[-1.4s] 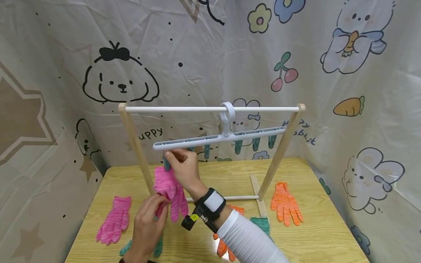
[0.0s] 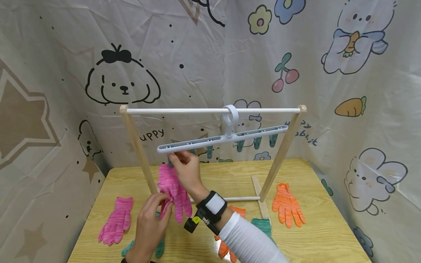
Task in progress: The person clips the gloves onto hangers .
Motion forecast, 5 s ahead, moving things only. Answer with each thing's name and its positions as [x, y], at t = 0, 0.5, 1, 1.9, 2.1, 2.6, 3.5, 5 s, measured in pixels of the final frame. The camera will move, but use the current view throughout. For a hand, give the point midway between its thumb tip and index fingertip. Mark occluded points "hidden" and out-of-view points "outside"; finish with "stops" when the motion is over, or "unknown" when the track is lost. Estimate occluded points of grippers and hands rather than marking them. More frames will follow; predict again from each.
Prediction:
pink knit glove: [174, 189] [174, 189] [175, 188] [175, 186] [175, 186] [174, 185] [176, 185] [180, 181]
left hand: [170, 198] [169, 198] [169, 197] [170, 197] [170, 196] [171, 195] [173, 195] [178, 209]
right hand: [167, 152] [168, 152] [172, 156] [188, 170] [192, 175] [197, 184] [198, 189] [202, 203]

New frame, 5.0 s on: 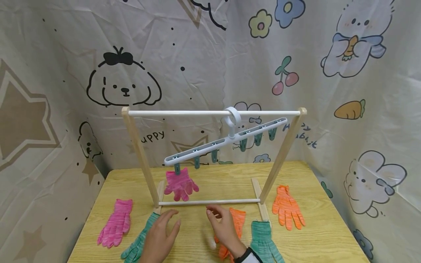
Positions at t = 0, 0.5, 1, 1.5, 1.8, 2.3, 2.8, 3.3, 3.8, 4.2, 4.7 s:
left hand: [178, 211] [181, 214] [182, 217] [184, 220] [186, 223] [189, 227] [194, 232] [197, 234] [200, 235] [204, 239] [208, 242]
right hand: [202, 205] [205, 212] [209, 220] [212, 224] [215, 227] [217, 233] [219, 236] [223, 237] [229, 233] [234, 227] [235, 220]

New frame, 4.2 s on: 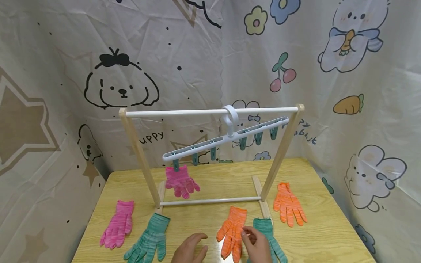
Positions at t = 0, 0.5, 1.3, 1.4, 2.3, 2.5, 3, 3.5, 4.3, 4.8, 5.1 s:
orange knit glove: [233, 230] [233, 230] [233, 231] [233, 231] [235, 233] [236, 232] [237, 228] [239, 224] [238, 220] [236, 219] [235, 217]
left hand: [205, 238] [210, 241] [212, 243] [212, 243] [210, 243] [211, 242] [210, 241] [210, 236] [210, 226] [208, 221] [207, 219]
right hand: [236, 225] [236, 218] [233, 224] [232, 224] [234, 223] [235, 221] [236, 217] [237, 214] [236, 212] stops

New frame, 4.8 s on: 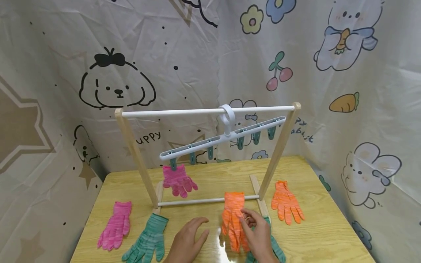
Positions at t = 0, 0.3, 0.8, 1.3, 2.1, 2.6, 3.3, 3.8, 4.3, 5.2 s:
orange knit glove: [234, 218] [232, 216] [229, 214] [226, 211] [219, 208] [214, 206] [210, 203] [208, 201] [208, 199] [207, 197]
left hand: [206, 221] [205, 219] [203, 215] [200, 209] [197, 195] [194, 185] [194, 177] [191, 169] [190, 165] [188, 154]
right hand: [234, 210] [232, 209] [229, 207] [226, 205] [220, 202] [216, 201] [211, 198] [209, 197] [209, 195] [209, 192]

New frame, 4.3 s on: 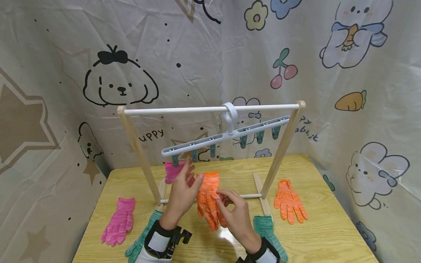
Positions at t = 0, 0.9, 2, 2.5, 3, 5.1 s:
orange knit glove: [210, 198] [209, 196] [207, 190] [206, 188] [204, 187] [202, 176]
left hand: [192, 163] [190, 152] [192, 146] stops
right hand: [211, 193] [211, 191] [209, 187] [208, 185] [207, 184] [204, 174]

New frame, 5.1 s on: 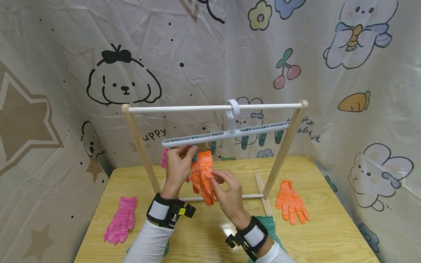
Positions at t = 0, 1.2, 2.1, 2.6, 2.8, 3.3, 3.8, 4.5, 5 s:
left hand: [192, 145] [192, 146] [192, 154] [192, 158] [192, 160] [191, 164] [191, 169] [190, 177] [189, 183]
right hand: [206, 174] [207, 172] [208, 173] [207, 173] [207, 174] [207, 179] [207, 184] [208, 191] [209, 194]

